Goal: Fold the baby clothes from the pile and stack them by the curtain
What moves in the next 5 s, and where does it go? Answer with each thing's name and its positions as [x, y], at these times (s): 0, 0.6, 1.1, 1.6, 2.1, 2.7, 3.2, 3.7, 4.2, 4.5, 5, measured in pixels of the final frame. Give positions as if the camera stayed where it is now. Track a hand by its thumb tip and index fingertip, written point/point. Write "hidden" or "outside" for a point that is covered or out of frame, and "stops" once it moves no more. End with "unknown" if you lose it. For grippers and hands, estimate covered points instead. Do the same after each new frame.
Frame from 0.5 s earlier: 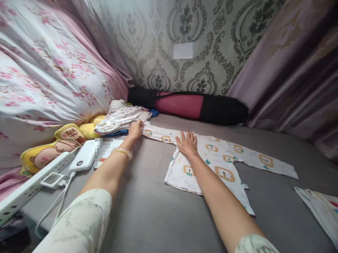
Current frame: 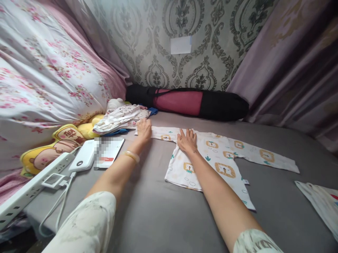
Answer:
white lion-print baby shirt: [209, 159] [208, 159] [206, 157] [206, 162] [208, 162] [208, 162] [202, 159] stops
left hand: [150, 125]/[150, 123] [165, 133]/[164, 128] [160, 131]/[159, 127] [175, 142]/[172, 146] [175, 143]/[174, 144] [182, 139]/[181, 135] [198, 145]/[194, 139] [196, 137]/[192, 131] [195, 140]/[192, 133] [205, 154]/[201, 145] [212, 172]/[209, 160]
right hand: [179, 134]/[182, 130] [180, 135]/[181, 130] [181, 135]/[184, 128] [161, 177]/[166, 169] [169, 180]/[167, 173] [184, 170]/[180, 173] [205, 151]/[207, 143] [207, 140]/[209, 135] [207, 143]/[208, 137] [209, 154]/[208, 145] [217, 175]/[214, 163]

